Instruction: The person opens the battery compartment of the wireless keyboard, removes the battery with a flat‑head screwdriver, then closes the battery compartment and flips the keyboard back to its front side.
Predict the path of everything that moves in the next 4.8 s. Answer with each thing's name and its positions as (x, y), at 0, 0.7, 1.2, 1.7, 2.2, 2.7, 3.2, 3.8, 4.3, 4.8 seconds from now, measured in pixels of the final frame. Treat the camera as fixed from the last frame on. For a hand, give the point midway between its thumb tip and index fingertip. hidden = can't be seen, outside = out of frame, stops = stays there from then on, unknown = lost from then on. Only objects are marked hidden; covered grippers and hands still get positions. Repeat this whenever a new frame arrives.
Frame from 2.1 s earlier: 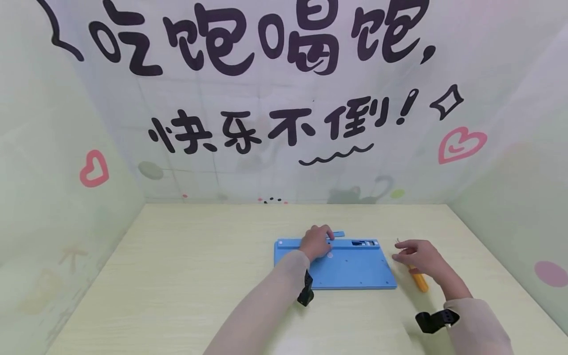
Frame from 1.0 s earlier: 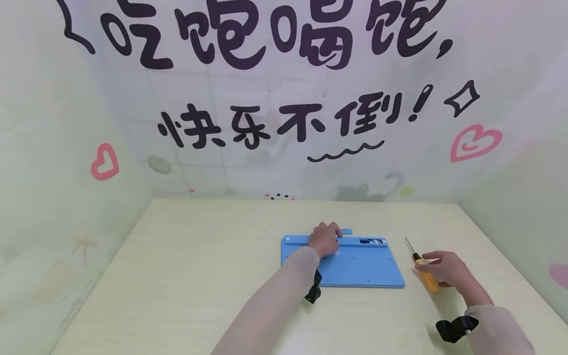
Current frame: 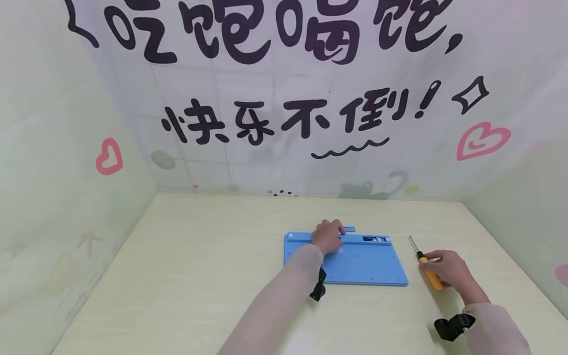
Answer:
orange-handled flat-head screwdriver: (426, 264) (418, 254) (413, 251) (410, 248) (413, 242) (412, 242) (412, 241) (407, 236) (404, 230) (401, 229)
right hand: (427, 263) (418, 254) (413, 252) (411, 249) (413, 244) (414, 243) (413, 243) (410, 238) (405, 232) (402, 230)

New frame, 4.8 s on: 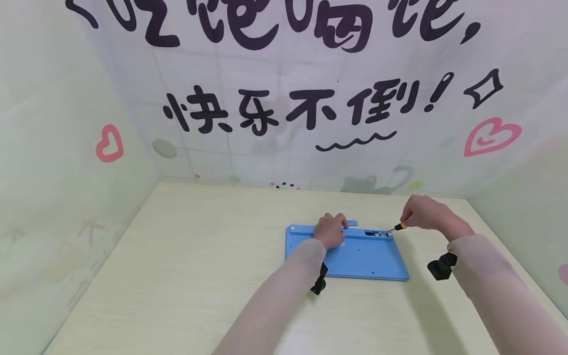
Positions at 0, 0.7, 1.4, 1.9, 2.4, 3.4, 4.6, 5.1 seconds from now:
orange-handled flat-head screwdriver: (406, 225) (402, 223) (396, 220) (405, 225) (411, 234) (411, 249) (425, 259) (428, 264)
left hand: (348, 232) (348, 232) (348, 232) (348, 232) (348, 232) (348, 232) (374, 234) (379, 233)
right hand: (406, 226) (404, 224) (406, 215) (405, 226) (411, 236) (412, 251) (426, 264) (428, 267)

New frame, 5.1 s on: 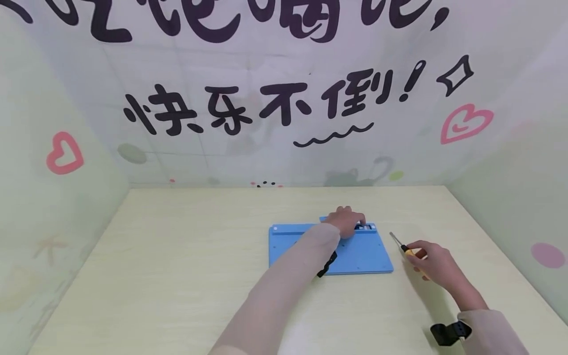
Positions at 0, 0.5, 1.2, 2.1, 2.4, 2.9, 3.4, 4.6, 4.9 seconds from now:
orange-handled flat-head screwdriver: (410, 253) (411, 259) (412, 261) (412, 261) (410, 261) (413, 275) hidden hidden hidden
small black battery: hidden hidden hidden hidden hidden hidden (361, 224) (320, 213) (308, 215)
left hand: (362, 227) (362, 227) (363, 232) (363, 231) (362, 231) (364, 230) (365, 225) (322, 215) (312, 217)
right hand: (411, 256) (412, 260) (411, 262) (411, 261) (411, 259) (390, 250) (374, 251) stops

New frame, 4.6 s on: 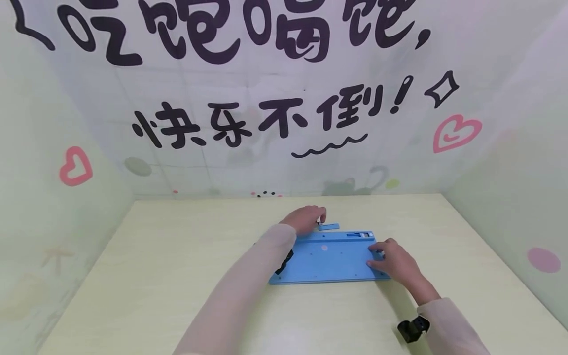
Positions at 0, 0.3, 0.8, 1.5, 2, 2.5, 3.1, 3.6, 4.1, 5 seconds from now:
small black battery: (319, 221) (307, 223) (306, 225) (307, 225) (306, 226) hidden hidden hidden hidden hidden
left hand: (321, 223) (310, 226) (308, 228) (311, 227) (310, 230) (309, 236) stops
right hand: (372, 259) (373, 259) (372, 259) (372, 260) (372, 259) (372, 260) (372, 256) (352, 228) (333, 219) (326, 226)

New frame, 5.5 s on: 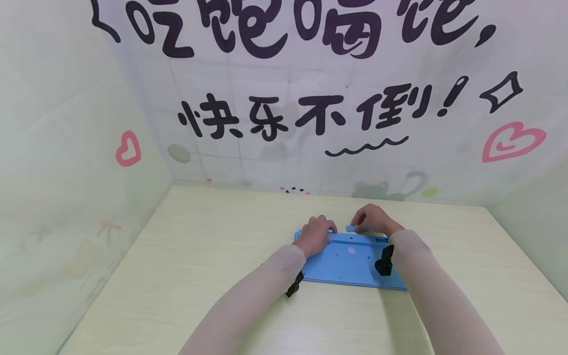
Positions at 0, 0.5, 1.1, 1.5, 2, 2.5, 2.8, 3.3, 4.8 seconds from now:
blue battery cover: (354, 228) (356, 228) (360, 228) (371, 232) (383, 239) stops
right hand: (355, 228) (358, 228) (362, 227) (374, 232) (387, 239) stops

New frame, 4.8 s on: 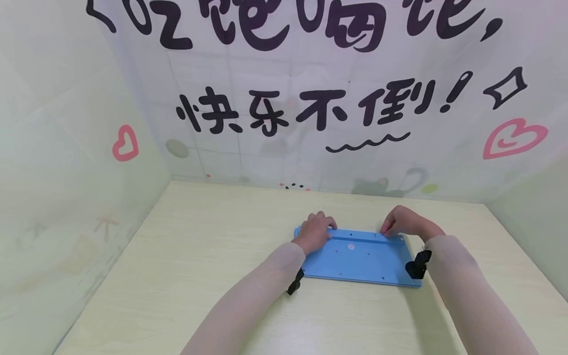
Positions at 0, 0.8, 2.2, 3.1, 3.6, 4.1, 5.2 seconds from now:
left hand: (337, 233) (337, 233) (336, 233) (311, 244) (307, 251) (307, 250) (303, 245)
right hand: (385, 236) (386, 236) (387, 235) (402, 255) stops

